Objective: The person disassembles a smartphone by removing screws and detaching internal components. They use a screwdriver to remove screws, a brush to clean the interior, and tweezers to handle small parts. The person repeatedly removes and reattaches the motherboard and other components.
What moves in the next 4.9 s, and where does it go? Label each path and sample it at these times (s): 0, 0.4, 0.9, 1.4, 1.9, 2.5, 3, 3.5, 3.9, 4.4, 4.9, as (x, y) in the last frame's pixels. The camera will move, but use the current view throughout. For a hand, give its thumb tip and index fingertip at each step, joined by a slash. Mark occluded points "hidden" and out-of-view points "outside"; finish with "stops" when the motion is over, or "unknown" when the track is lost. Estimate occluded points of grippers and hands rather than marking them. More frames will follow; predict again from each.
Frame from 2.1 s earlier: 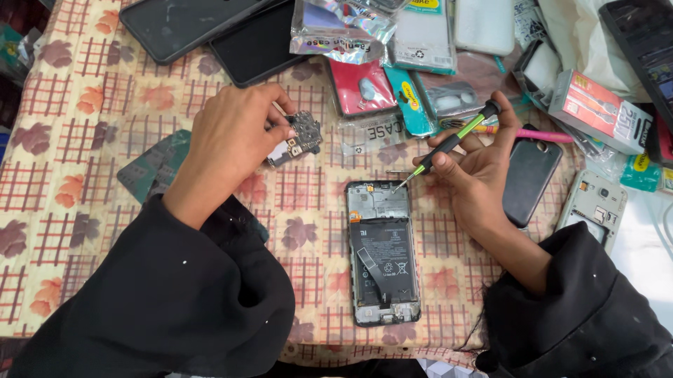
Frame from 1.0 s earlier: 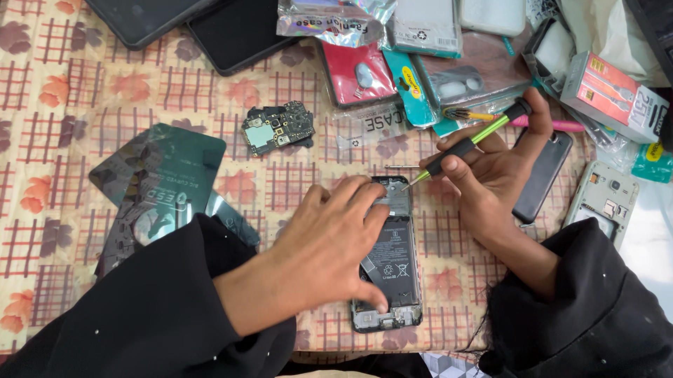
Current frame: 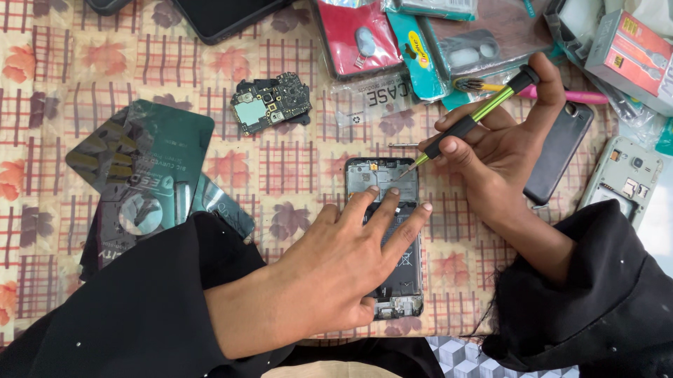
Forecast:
phone motherboard: (270, 103) (270, 103) (270, 103) (270, 103) (270, 103) (274, 117) stops
green and black screwdriver: (466, 123) (471, 121) (496, 124) (542, 129) (489, 166) (465, 196) stops
yellow and pink toothbrush: (528, 91) (528, 91) (528, 91) (528, 91) (528, 91) (535, 101) (467, 150) (443, 174) (447, 180) (453, 170) (463, 166)
left hand: (366, 306)/(422, 202) (358, 307)/(431, 209) (356, 307)/(439, 223) (373, 308)/(419, 224) (317, 135)/(295, 66) (262, 146)/(253, 85) (360, 229)/(368, 156) (328, 180)/(344, 130) (324, 185)/(352, 129) (321, 187)/(352, 132) (347, 201)/(355, 160)
right hand: (445, 137)/(537, 64) (440, 137)/(533, 68) (452, 136)/(551, 68) (475, 145)/(494, 121) (459, 171)/(468, 137) (532, 102)/(538, 92) (484, 160)/(485, 131) (495, 189)/(468, 171) (479, 186)/(463, 172) (477, 183)/(464, 172) (491, 187)/(477, 176)

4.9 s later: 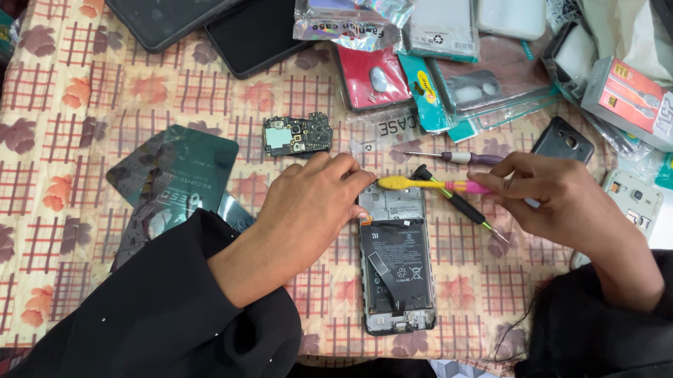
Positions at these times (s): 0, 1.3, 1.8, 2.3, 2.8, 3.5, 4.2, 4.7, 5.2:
yellow and pink toothbrush: (468, 186) (499, 213) (483, 189) (481, 192) (439, 208) (464, 225) (467, 283) (457, 276) (460, 288)
left hand: (359, 216)/(367, 179) (359, 219)/(363, 183) (357, 219)/(364, 184) (355, 218)/(365, 183) (355, 219)/(387, 147) (359, 222)/(382, 153) (352, 217)/(372, 192) stops
right hand: (495, 207)/(482, 195) (526, 216)/(504, 201) (508, 198)/(493, 183) (496, 209)/(486, 197) (469, 216)/(461, 209) (484, 226)/(474, 216) (506, 276)/(469, 271) (477, 273)/(448, 269) (494, 284)/(462, 276)

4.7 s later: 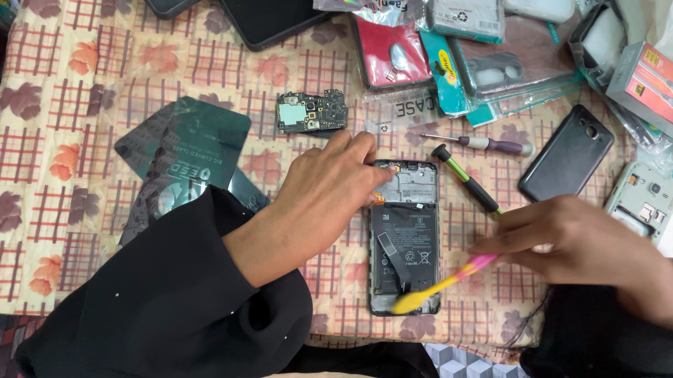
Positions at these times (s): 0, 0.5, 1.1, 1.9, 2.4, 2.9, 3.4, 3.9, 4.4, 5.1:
phone motherboard: (311, 111) (311, 111) (311, 111) (311, 111) (311, 111) (311, 111) (328, 119) (317, 119) (346, 127) (406, 188)
yellow and pink toothbrush: (475, 265) (477, 275) (510, 267) (516, 258) (447, 281) (481, 242) (576, 115) (560, 123) stops
opened smartphone with exposed battery: (404, 238) (405, 236) (408, 239) (408, 242) (404, 244) (415, 243) (408, 252) stops
left hand: (365, 199)/(386, 175) (368, 199)/(385, 173) (370, 204)/(387, 171) (368, 207)/(386, 178) (371, 207)/(385, 175) (368, 208)/(386, 177) (311, 158)/(312, 102) (304, 144)/(302, 97) (336, 154)/(326, 98) (392, 209)/(397, 169)
right hand: (492, 262)/(463, 256) (508, 273)/(475, 264) (535, 259)/(508, 250) (533, 266)/(511, 256) (494, 278)/(463, 268) (514, 233)/(515, 233) (587, 135)/(600, 115) (520, 176)/(520, 153) (479, 208)/(476, 178) (480, 207)/(478, 178)

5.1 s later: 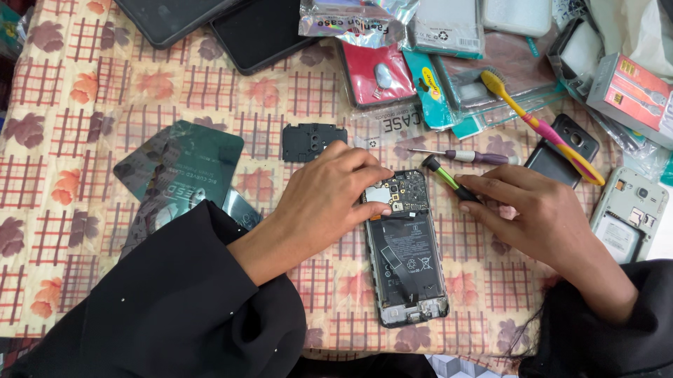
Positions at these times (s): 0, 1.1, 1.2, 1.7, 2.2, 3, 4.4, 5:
phone motherboard: (396, 193) (400, 203) (400, 204) (400, 201) (401, 201) (400, 201) (394, 208) (403, 211)
green and black screwdriver: (461, 189) (430, 174) stops
left hand: (384, 214)/(387, 175) (386, 220)/(395, 186) (386, 220)/(394, 186) (386, 219)/(395, 184) (387, 220)/(394, 184) (386, 221)/(393, 186) (388, 227)/(393, 193) (385, 212)/(394, 196)
right hand: (468, 209)/(465, 181) (428, 225)/(423, 213) (425, 231)/(426, 226) (429, 231)/(419, 218) (433, 229)/(420, 217) (434, 252)/(411, 215) (404, 226)/(414, 194) (409, 227)/(408, 190)

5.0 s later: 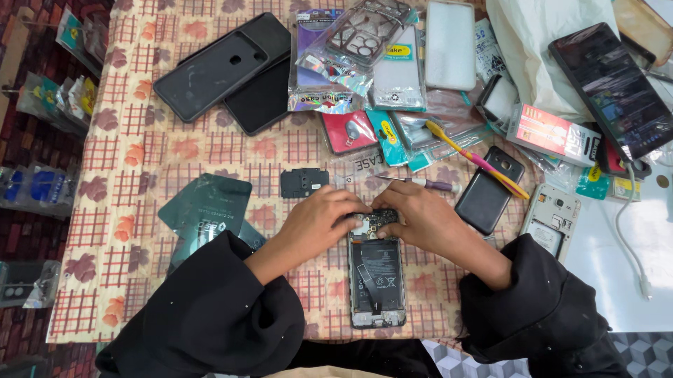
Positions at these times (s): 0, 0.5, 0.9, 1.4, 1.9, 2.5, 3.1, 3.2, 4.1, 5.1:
green and black screwdriver: (370, 193) (370, 193) (370, 193) (370, 193) (370, 193) (370, 193) (370, 193) (370, 193) (396, 192) (399, 189)
left hand: (359, 226)/(367, 212) (359, 230)/(362, 207) (357, 228)/(361, 206) (355, 228)/(358, 205) (355, 237)/(362, 204) (357, 230)/(363, 203) (354, 230)/(361, 202) (354, 230)/(361, 203) (356, 235)/(358, 203) (300, 195)/(302, 160)
right hand: (380, 237)/(376, 207) (378, 228)/(370, 201) (380, 233)/(369, 202) (376, 230)/(368, 201) (376, 232)/(369, 201) (364, 262)/(354, 244) (366, 262)/(357, 242) (367, 258)/(362, 239) (407, 211)/(404, 193) (421, 205)/(413, 167)

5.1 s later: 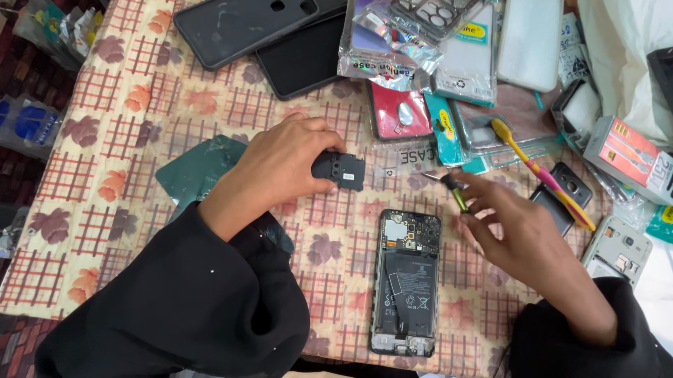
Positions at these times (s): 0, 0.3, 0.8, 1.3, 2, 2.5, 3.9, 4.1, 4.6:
green and black screwdriver: (461, 205) (534, 193) (487, 223) (480, 230) (481, 232) (474, 233) (467, 233) (461, 223) (472, 224)
black motherboard cover plate: (339, 170) (408, 222) (408, 231) (412, 232) (416, 231) (415, 231) (411, 230) (409, 228) (417, 230)
left hand: (331, 190)/(339, 151) (402, 250)/(405, 201) (403, 256)/(407, 213) (405, 251)/(412, 219) (409, 248)/(414, 214) (408, 247)/(412, 217) (402, 241)/(407, 219) (402, 211)/(409, 170) (403, 222)/(407, 212)
right hand: (467, 222)/(465, 179) (531, 202)/(621, 172) (481, 233)/(552, 216) (473, 240)/(536, 224) (476, 239)/(541, 226) (470, 242)/(525, 227) (436, 245)/(493, 226) (443, 240)/(497, 216) (434, 232)/(498, 217)

